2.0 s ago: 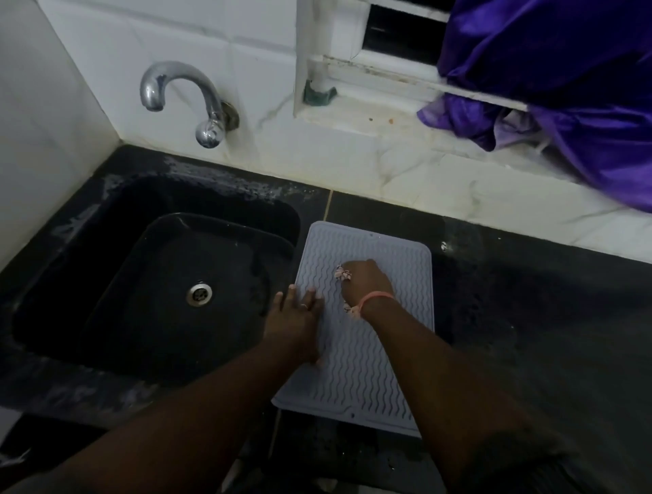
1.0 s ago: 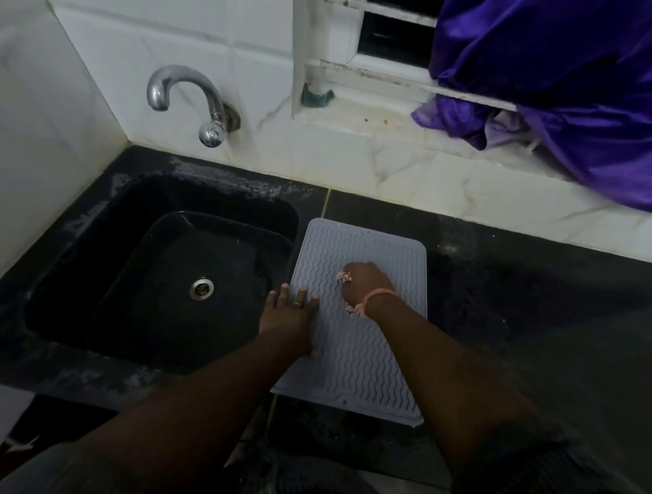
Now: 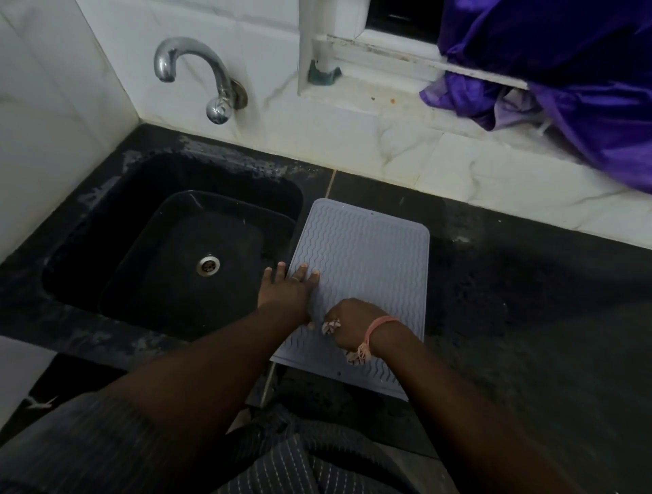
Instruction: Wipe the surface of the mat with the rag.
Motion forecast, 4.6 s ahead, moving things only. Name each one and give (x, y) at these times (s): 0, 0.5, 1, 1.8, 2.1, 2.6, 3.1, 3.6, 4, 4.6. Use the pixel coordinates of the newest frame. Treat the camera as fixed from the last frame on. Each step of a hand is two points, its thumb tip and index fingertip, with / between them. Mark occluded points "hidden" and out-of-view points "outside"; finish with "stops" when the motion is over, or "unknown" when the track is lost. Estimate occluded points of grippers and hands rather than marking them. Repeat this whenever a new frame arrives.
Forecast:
checkered rag: (344, 338) (353, 353) (337, 352) (323, 298) (318, 359) (322, 352) (338, 271) (335, 266) (330, 278) (312, 301)
left hand: (312, 322)/(315, 266) (303, 298)/(302, 287) (332, 325)/(342, 329) (319, 374)/(289, 320) (313, 369)/(288, 320) (295, 347)/(291, 334) (292, 345)/(283, 334) (314, 346)/(285, 296) (306, 342)/(289, 293) (317, 339)/(290, 292)
right hand: (334, 332)/(332, 333) (338, 345)/(324, 341) (336, 330)/(330, 322) (341, 307)/(327, 288) (322, 364)/(312, 347) (313, 341)/(300, 328) (336, 265)/(330, 257) (333, 276)/(329, 255) (337, 280)/(323, 269) (316, 302)/(301, 290)

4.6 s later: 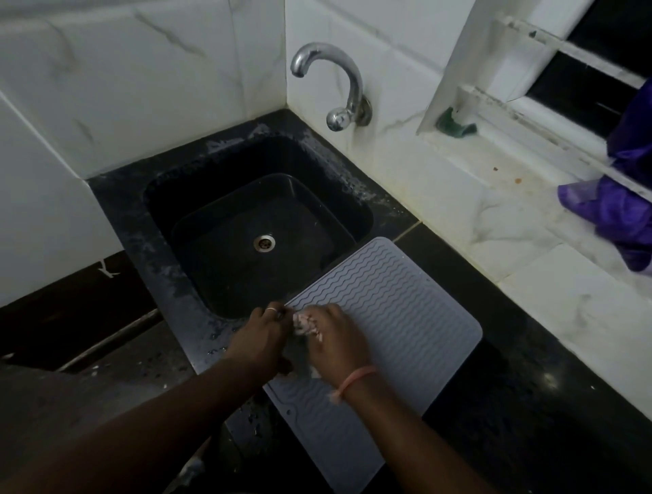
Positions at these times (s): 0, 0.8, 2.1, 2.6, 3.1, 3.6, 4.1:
checkered rag: (308, 327) (310, 295) (331, 281) (387, 233) (351, 261) (384, 235) (359, 256)
left hand: (290, 365)/(296, 306) (303, 351)/(299, 288) (293, 345)/(300, 289) (291, 347)/(299, 286) (294, 343)/(301, 285) (298, 337)/(293, 292) (331, 313)/(328, 278)
right hand: (311, 331)/(305, 310) (313, 299)/(307, 285) (323, 275)/(326, 268) (387, 238)/(391, 225) (350, 262)/(351, 253) (381, 238)/(386, 230) (359, 254)/(361, 247)

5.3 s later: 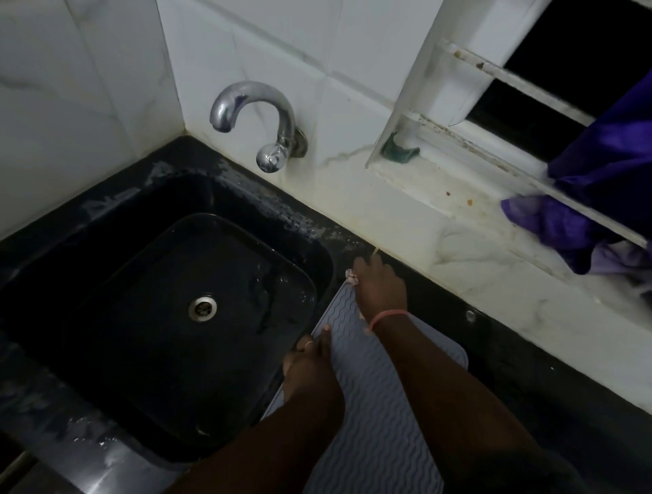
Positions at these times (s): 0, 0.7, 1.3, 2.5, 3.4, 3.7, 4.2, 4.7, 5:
checkered rag: (352, 279) (363, 283) (386, 362) (373, 300) (372, 340) (391, 318) (364, 303) (360, 334) (368, 309)
left hand: (325, 397)/(321, 320) (329, 398)/(322, 322) (335, 348)/(330, 336) (343, 333)/(339, 283) (373, 317)/(381, 312) (355, 319)/(371, 320) (346, 365)/(354, 306) (340, 355)/(356, 299) (341, 305)/(363, 293)
right hand: (361, 284)/(362, 267) (365, 289)/(370, 273) (407, 343)/(388, 335) (377, 303)/(379, 283) (375, 292)/(374, 301) (380, 304)/(395, 287) (361, 317)/(371, 291) (348, 341)/(359, 330) (366, 329)/(375, 303)

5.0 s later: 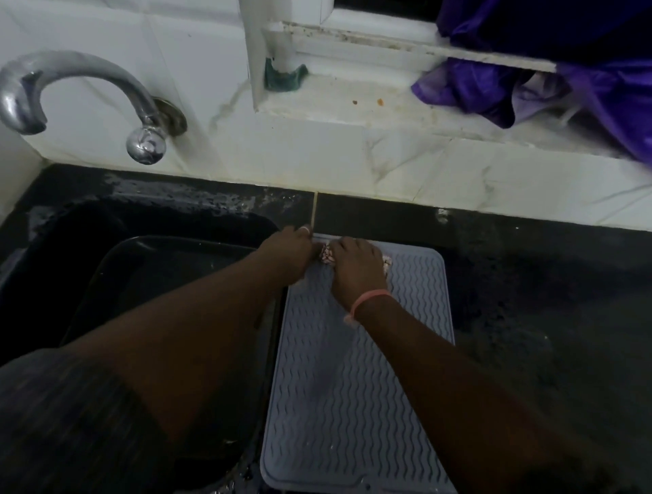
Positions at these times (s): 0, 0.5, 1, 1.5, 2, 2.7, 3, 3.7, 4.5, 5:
checkered rag: (330, 256) (321, 337) (359, 279) (319, 282) (317, 365) (318, 309) (323, 340) (327, 298) (318, 364) (322, 297)
left hand: (301, 264)/(319, 242) (301, 273)/(319, 236) (308, 281)/(332, 251) (301, 266)/(326, 246) (297, 274)/(329, 248) (298, 275)/(321, 248) (302, 276)/(320, 243) (313, 319)/(311, 243) (312, 277)/(311, 243) (285, 333)/(289, 288)
right hand: (337, 275)/(334, 246) (334, 375)/(326, 340) (363, 303)/(367, 273) (325, 302)/(318, 271) (321, 364)/(309, 355) (322, 322)/(314, 301) (325, 350)/(317, 334) (332, 318)/(324, 289) (328, 384)/(321, 362) (331, 314)/(321, 293)

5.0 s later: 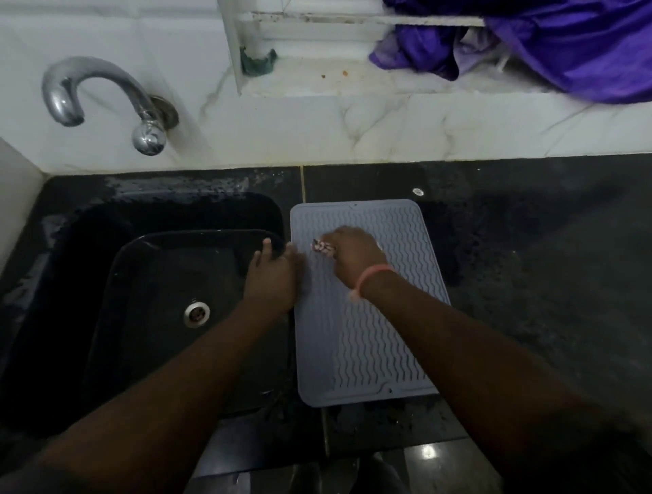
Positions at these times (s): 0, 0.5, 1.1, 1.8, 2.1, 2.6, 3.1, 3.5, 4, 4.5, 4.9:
checkered rag: (325, 247) (321, 304) (320, 378) (332, 396) (336, 360) (339, 324) (346, 381) (322, 282) (327, 329) (310, 243) (329, 318)
left hand: (299, 283)/(295, 246) (332, 359)/(296, 286) (319, 398)/(311, 380) (319, 400)/(296, 373) (322, 398)/(296, 366) (338, 397)/(301, 373) (335, 417)/(329, 402) (337, 385)/(321, 380) (398, 340)/(305, 342) (386, 336)/(311, 338) (383, 328)/(300, 333)
right hand: (336, 259)/(323, 244) (334, 320)/(320, 301) (333, 391)/(321, 368) (343, 389)/(307, 382) (342, 361)/(324, 362) (350, 320)/(325, 304) (361, 388)/(321, 382) (329, 282)/(308, 274) (340, 331)/(316, 325) (316, 241)/(301, 230) (342, 321)/(317, 315)

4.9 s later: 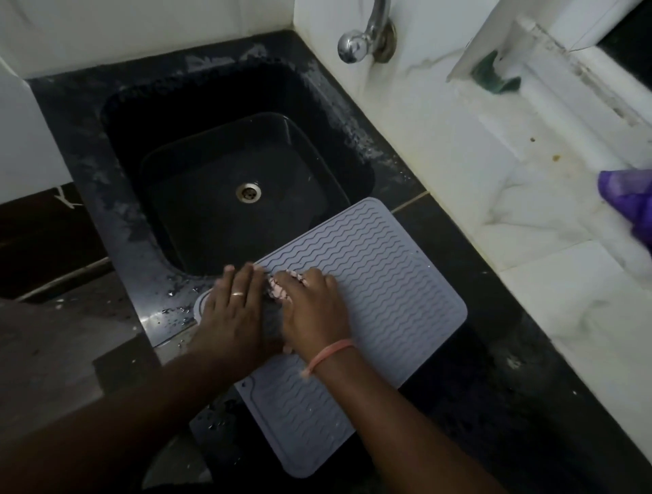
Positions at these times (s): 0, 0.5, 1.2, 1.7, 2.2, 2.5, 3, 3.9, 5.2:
checkered rag: (283, 285) (339, 233) (286, 262) (389, 208) (319, 248) (366, 215) (375, 213) (399, 223) (334, 277)
left hand: (298, 345)/(257, 265) (300, 349)/(263, 260) (296, 351)/(262, 258) (300, 352)/(267, 259) (296, 349)/(265, 259) (295, 349)/(265, 260) (297, 349)/(261, 258) (297, 343)/(263, 254) (235, 358)/(235, 276)
right hand: (286, 300)/(280, 271) (340, 241)/(346, 220) (293, 268)/(292, 244) (388, 211)/(396, 199) (319, 249)/(319, 230) (370, 219)/(367, 202) (374, 207)/(396, 196) (399, 235)/(409, 216) (321, 289)/(331, 269)

